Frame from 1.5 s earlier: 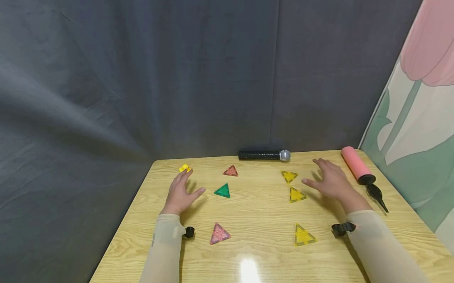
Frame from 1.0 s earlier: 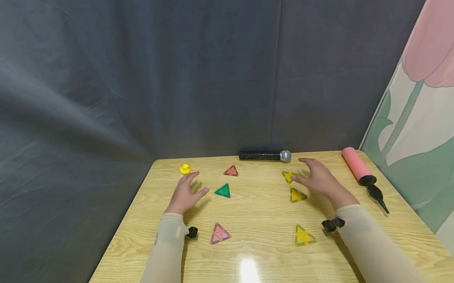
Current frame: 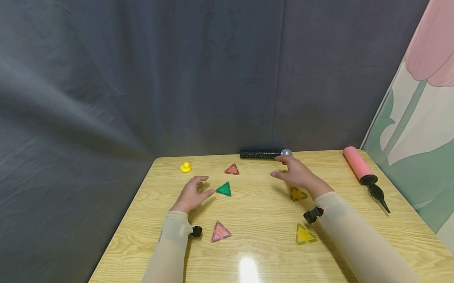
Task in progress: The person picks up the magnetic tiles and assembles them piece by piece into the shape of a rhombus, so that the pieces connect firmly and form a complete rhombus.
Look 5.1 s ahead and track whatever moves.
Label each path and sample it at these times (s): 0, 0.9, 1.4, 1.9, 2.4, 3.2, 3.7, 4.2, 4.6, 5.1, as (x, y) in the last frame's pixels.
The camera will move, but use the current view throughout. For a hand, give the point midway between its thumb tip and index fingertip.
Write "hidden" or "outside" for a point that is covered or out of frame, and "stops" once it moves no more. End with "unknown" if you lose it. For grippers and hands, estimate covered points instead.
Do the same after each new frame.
left hand: (216, 184) (220, 185) (223, 187) (225, 188) (227, 190) (229, 193) stops
right hand: (278, 165) (264, 167) (260, 168) (256, 168) (250, 169) (243, 172) (243, 173) (244, 175) (245, 176) (252, 178)

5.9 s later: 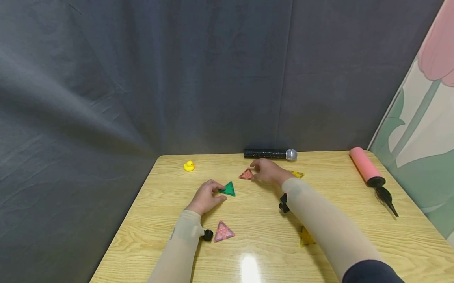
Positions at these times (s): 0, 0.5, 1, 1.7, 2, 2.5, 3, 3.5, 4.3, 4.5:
right hand: (256, 172) (252, 173) (253, 174) (255, 174) (256, 174) (259, 173) (258, 174) (255, 175) (249, 177) (246, 178)

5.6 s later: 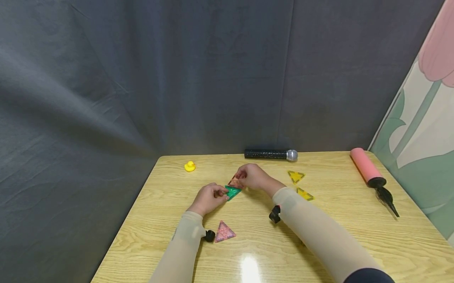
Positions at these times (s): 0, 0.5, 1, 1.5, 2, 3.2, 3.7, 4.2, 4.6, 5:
left hand: (234, 195) (234, 195) (234, 195) (234, 194) (234, 195) (233, 194) (231, 193) (232, 192) (231, 197) (231, 204)
right hand: (242, 181) (241, 183) (244, 187) (244, 189) (244, 189) (246, 190) (249, 191) (251, 193) stops

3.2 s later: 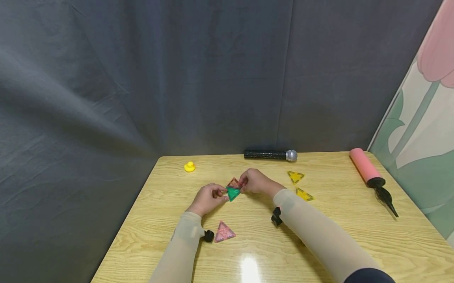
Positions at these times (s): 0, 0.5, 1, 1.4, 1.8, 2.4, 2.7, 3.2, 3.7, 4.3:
left hand: (233, 195) (231, 193) (232, 193) (230, 198) (230, 204) (232, 218) (233, 224) stops
right hand: (245, 190) (248, 192) (251, 193) stops

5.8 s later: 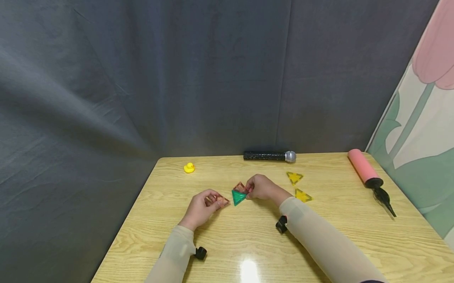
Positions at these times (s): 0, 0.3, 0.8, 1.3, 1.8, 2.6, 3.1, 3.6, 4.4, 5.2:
pinkish-red triangular magnetic tile: (221, 201) (220, 197) (219, 193) (219, 190) (221, 188) (226, 188) stops
left hand: (226, 199) (225, 196) (223, 194) (223, 190) (227, 188) (231, 188) (234, 189) (235, 189) stops

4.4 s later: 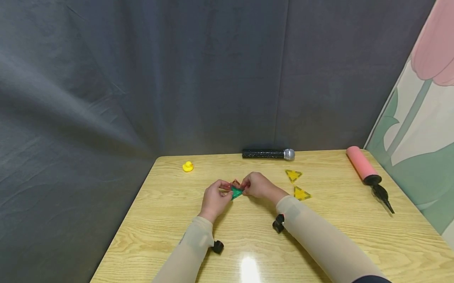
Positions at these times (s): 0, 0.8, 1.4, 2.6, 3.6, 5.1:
right hand: (247, 192) (247, 192) (247, 193) (259, 191) (291, 183) (303, 187)

